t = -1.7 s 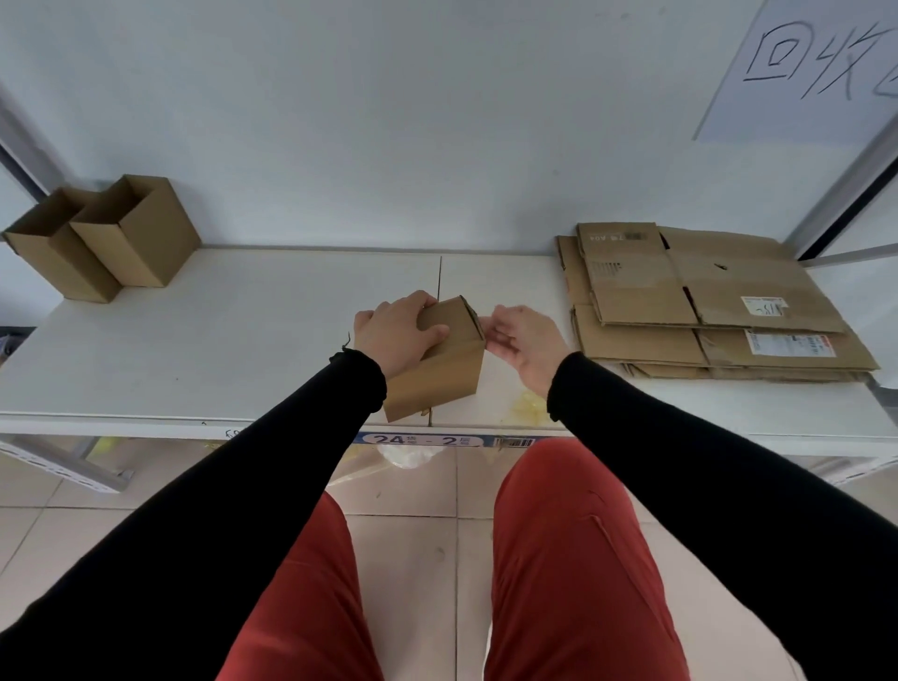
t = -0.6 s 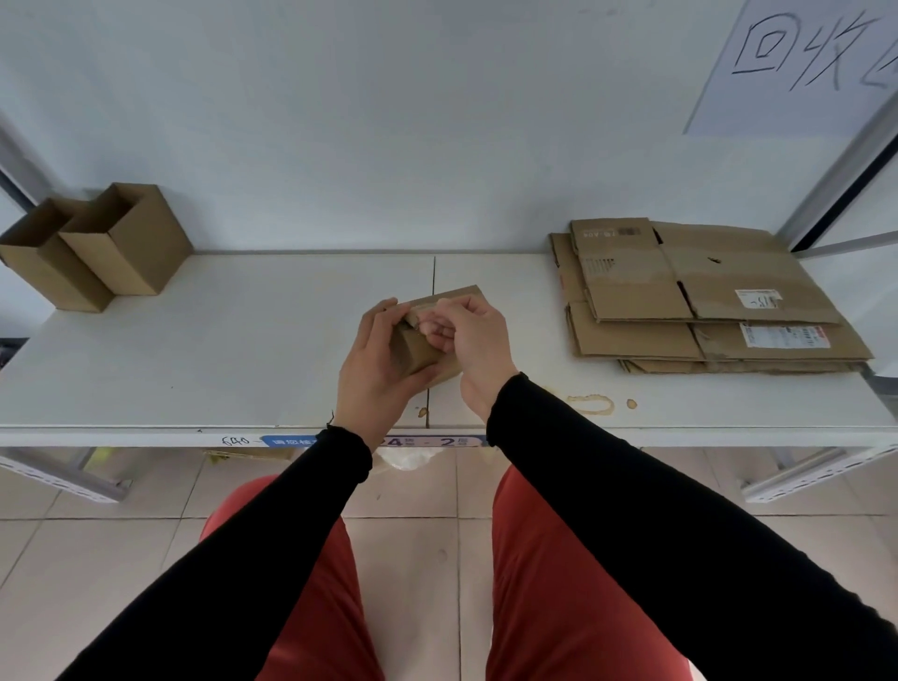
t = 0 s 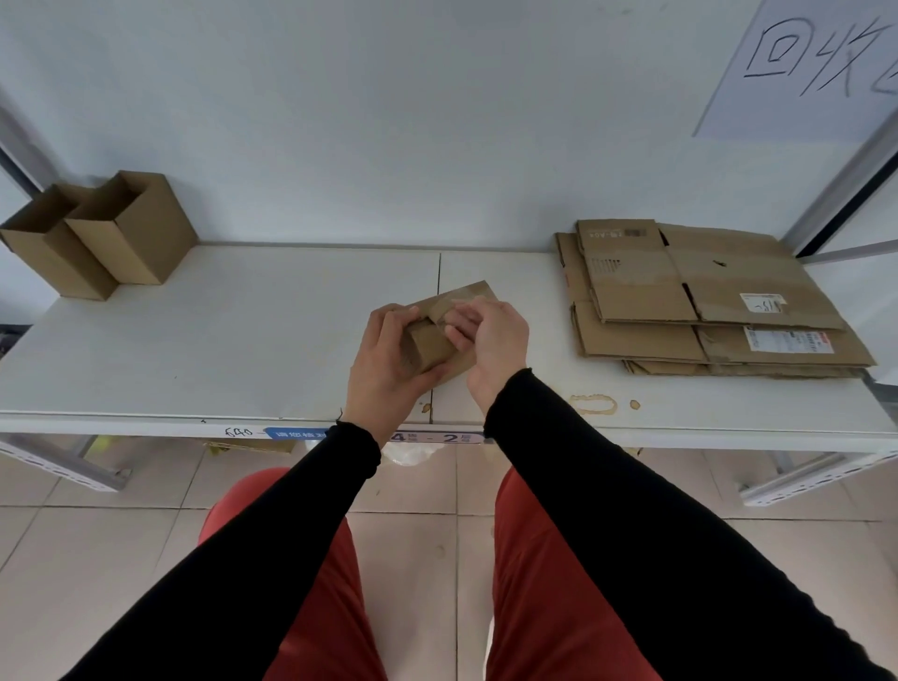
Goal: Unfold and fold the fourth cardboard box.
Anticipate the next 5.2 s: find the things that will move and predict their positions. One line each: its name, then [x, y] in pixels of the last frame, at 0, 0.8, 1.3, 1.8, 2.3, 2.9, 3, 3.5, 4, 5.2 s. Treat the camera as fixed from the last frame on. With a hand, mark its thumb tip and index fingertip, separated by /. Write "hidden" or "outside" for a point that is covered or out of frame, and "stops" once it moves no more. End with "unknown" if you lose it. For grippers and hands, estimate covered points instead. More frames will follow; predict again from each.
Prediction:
small brown cardboard box: [443, 331] [463, 333] [445, 356] [451, 359] [454, 361] [456, 351] [459, 352] [461, 355] [462, 357] [469, 349]
strip of clear packing tape: [443, 312] [468, 307] [423, 327] [425, 331] [433, 327] [478, 311] [478, 307] [460, 320] [466, 322] [540, 312]
left hand: [450, 367]/[419, 316] [435, 360]/[378, 302] [406, 327]/[389, 312] [411, 336]/[413, 322] [405, 331]/[419, 321] [410, 333]/[420, 310] [413, 331]/[431, 315] [460, 369]/[445, 329] [456, 367]/[446, 327] [453, 366]/[445, 325]
right hand: [477, 303]/[472, 301] [401, 343]/[402, 344] [434, 317]/[424, 301] [440, 319]/[425, 293] [452, 308]/[441, 289] [521, 305]/[521, 284] [512, 304]/[495, 290] [471, 328]/[460, 320] [475, 322]/[468, 322] [546, 300]/[539, 298]

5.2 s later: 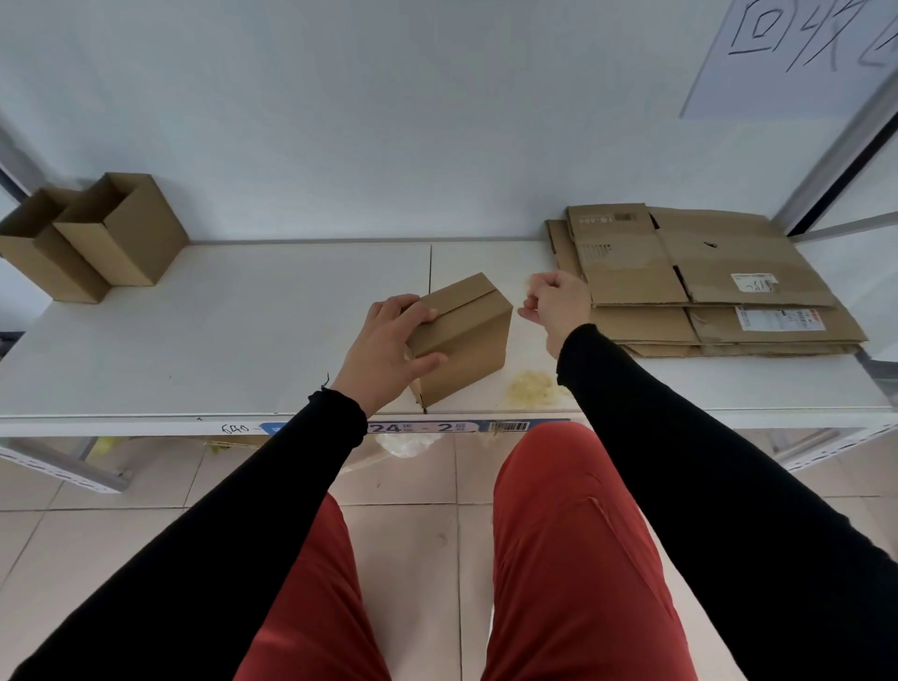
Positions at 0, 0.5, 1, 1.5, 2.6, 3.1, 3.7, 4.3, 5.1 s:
small brown cardboard box: [459, 337] [458, 335] [459, 335] [454, 334] [451, 338] [448, 306] [420, 351] [418, 352] [568, 256]
strip of clear packing tape: [528, 298] [539, 365] [540, 388] stops
left hand: [443, 355]/[435, 314] [447, 353]/[437, 313] [449, 354]/[439, 313] [447, 326]/[417, 278] [444, 314]/[415, 296] [385, 288]/[417, 261] [413, 393]/[413, 342] [404, 379]/[377, 341] [543, 268]/[542, 229]
right hand: [535, 286]/[528, 284] [543, 366]/[545, 368] [542, 391]/[550, 401] [518, 298]/[527, 287] [491, 302]/[467, 309] [500, 293]/[495, 315] [463, 343]/[463, 334] [449, 370]/[462, 330] [644, 254]/[669, 231]

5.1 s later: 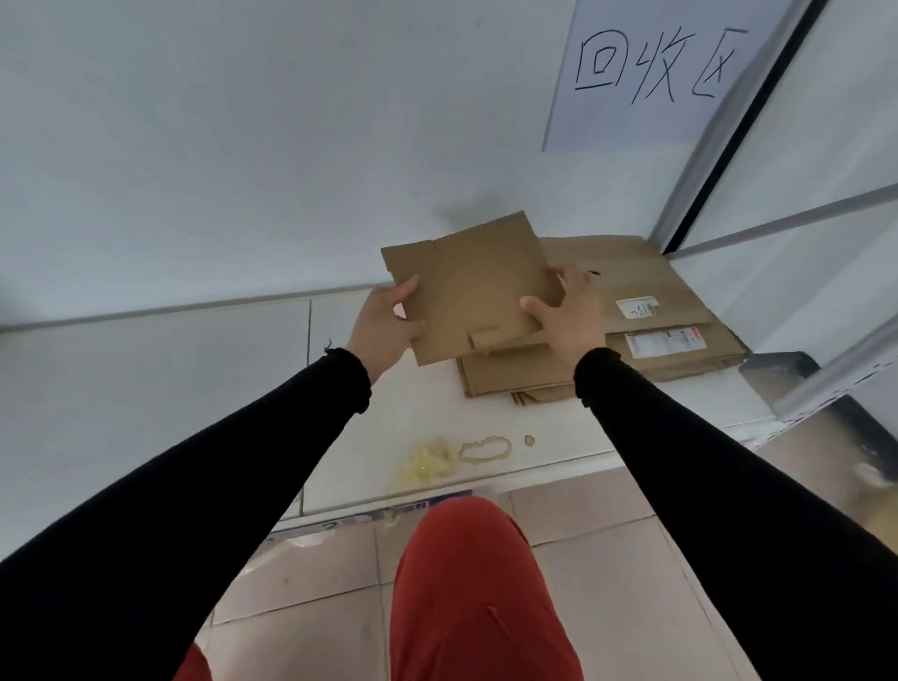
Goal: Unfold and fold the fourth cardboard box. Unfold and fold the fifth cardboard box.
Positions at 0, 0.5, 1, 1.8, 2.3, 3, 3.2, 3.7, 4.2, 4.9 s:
small brown cardboard box: [473, 286] [552, 265] [548, 278] [580, 248] stops
small brown cardboard box: outside outside outside outside outside outside [19, 367] [284, 414] [304, 423] [281, 440]
left hand: [420, 326]/[415, 281] [515, 288]/[516, 259] [528, 297]/[516, 268] [187, 369]/[178, 318] outside outside outside [181, 388]/[179, 404] [224, 372]/[239, 344] [276, 383]/[232, 420]
right hand: [524, 299]/[546, 271] [605, 282]/[621, 259] [597, 292]/[607, 275] [275, 328]/[266, 306] outside outside outside [299, 374]/[298, 356] [304, 405]/[306, 398] [292, 410]/[304, 381]

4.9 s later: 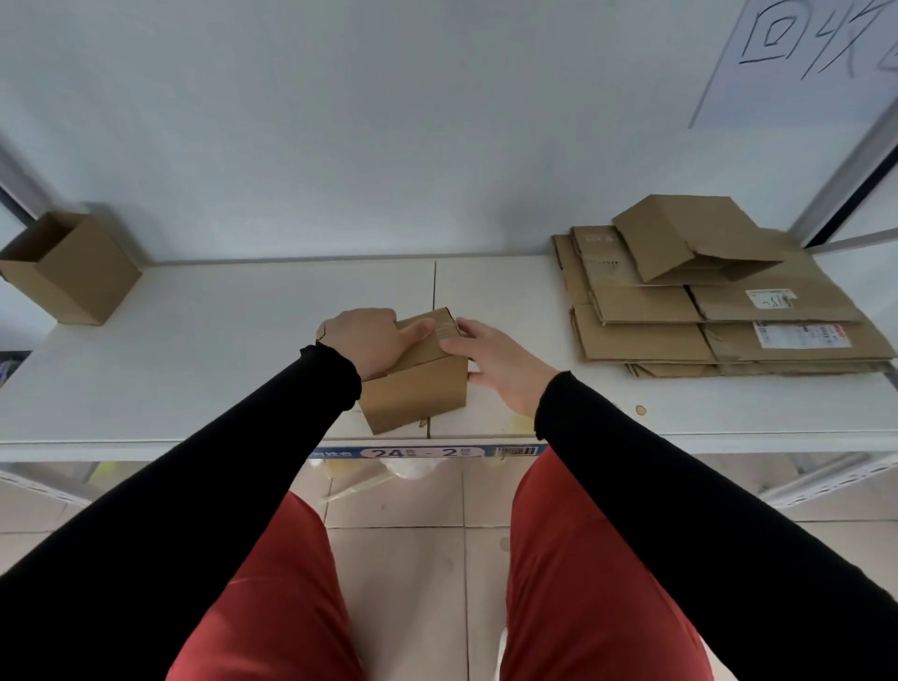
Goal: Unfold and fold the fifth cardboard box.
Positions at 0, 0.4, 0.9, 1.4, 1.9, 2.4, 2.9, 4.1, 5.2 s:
small brown cardboard box: [414, 374] [414, 376] [414, 376] [419, 379] [418, 374] [418, 373] [416, 374] [435, 351] [428, 356]
strip of clear packing tape: hidden hidden hidden hidden [442, 334] [448, 332] [444, 330] [412, 335] [412, 329]
left hand: [430, 317]/[388, 345] [434, 337]/[416, 337] [437, 344]/[424, 345] [427, 343]/[419, 346] [428, 338]/[418, 347] [427, 337]/[418, 344] [425, 334]/[416, 343] [434, 366]/[412, 292] [408, 387]/[394, 341]
right hand: [440, 341]/[444, 323] [453, 353]/[430, 340] [437, 315]/[440, 327] [441, 327]/[435, 329] [450, 319]/[451, 321] [452, 331]/[455, 335] [449, 324]/[447, 338] [419, 316]/[412, 282] [426, 328]/[416, 338]

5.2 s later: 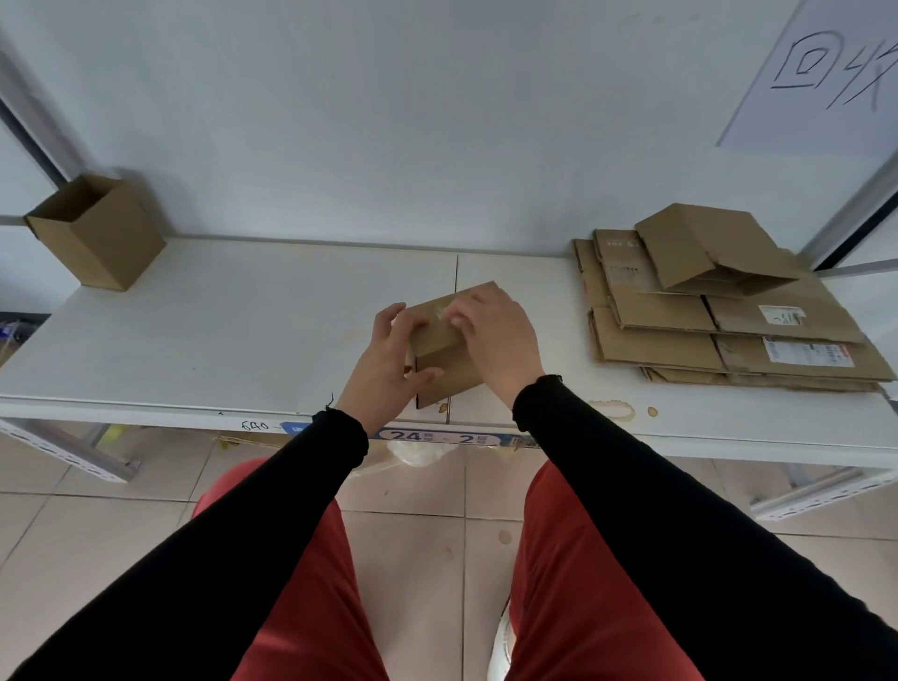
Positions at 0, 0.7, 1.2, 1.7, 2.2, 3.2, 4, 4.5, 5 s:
strip of clear packing tape: [445, 315] [492, 299] [477, 306] [494, 295] [505, 295] [572, 381] [567, 405] stops
left hand: [437, 371]/[427, 325] [439, 366]/[427, 330] [440, 367]/[432, 325] [450, 360]/[443, 321] [451, 359]/[445, 320] [451, 359]/[446, 320] [453, 360]/[447, 321] [452, 365]/[446, 312] [418, 286]/[425, 277]
right hand: [459, 315]/[449, 324] [525, 285]/[514, 281] [482, 298]/[482, 317] [506, 289]/[496, 296] [513, 279]/[511, 314] [570, 382]/[566, 376] [568, 379]/[565, 405] [577, 326]/[579, 316] [510, 287]/[503, 307]

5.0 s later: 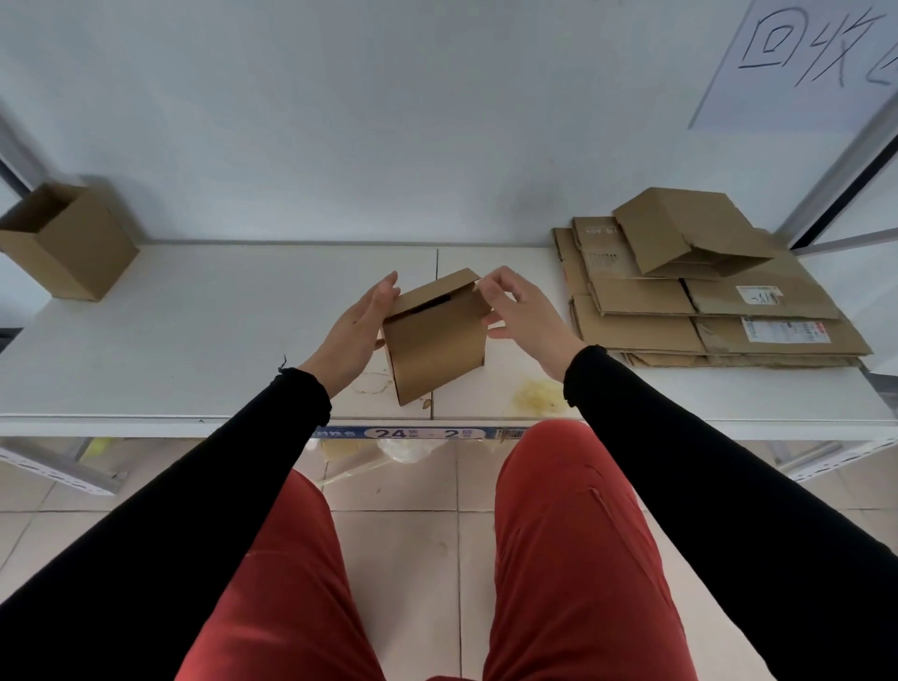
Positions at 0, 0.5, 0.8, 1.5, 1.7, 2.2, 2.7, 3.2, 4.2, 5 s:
small brown cardboard box: [435, 337] [434, 328] [434, 329] [442, 320] [445, 336] [436, 344] [428, 339] [427, 334] [698, 206] [669, 255]
left hand: [390, 283]/[399, 273] [404, 293]/[410, 311] [429, 298]/[399, 302] [388, 322]/[408, 284] [404, 351]/[431, 311] [433, 396]/[426, 342] [430, 367]/[428, 339] [431, 369]/[393, 331] [666, 229]/[650, 199] [646, 273]/[637, 249]
right hand: [484, 279]/[479, 299] [488, 327]/[466, 306] [475, 339]/[437, 305] [513, 287]/[495, 297] [506, 290]/[495, 320] [510, 357]/[506, 333] [448, 363]/[453, 330] [446, 362]/[471, 320] [719, 224]/[736, 203] [703, 272]/[708, 255]

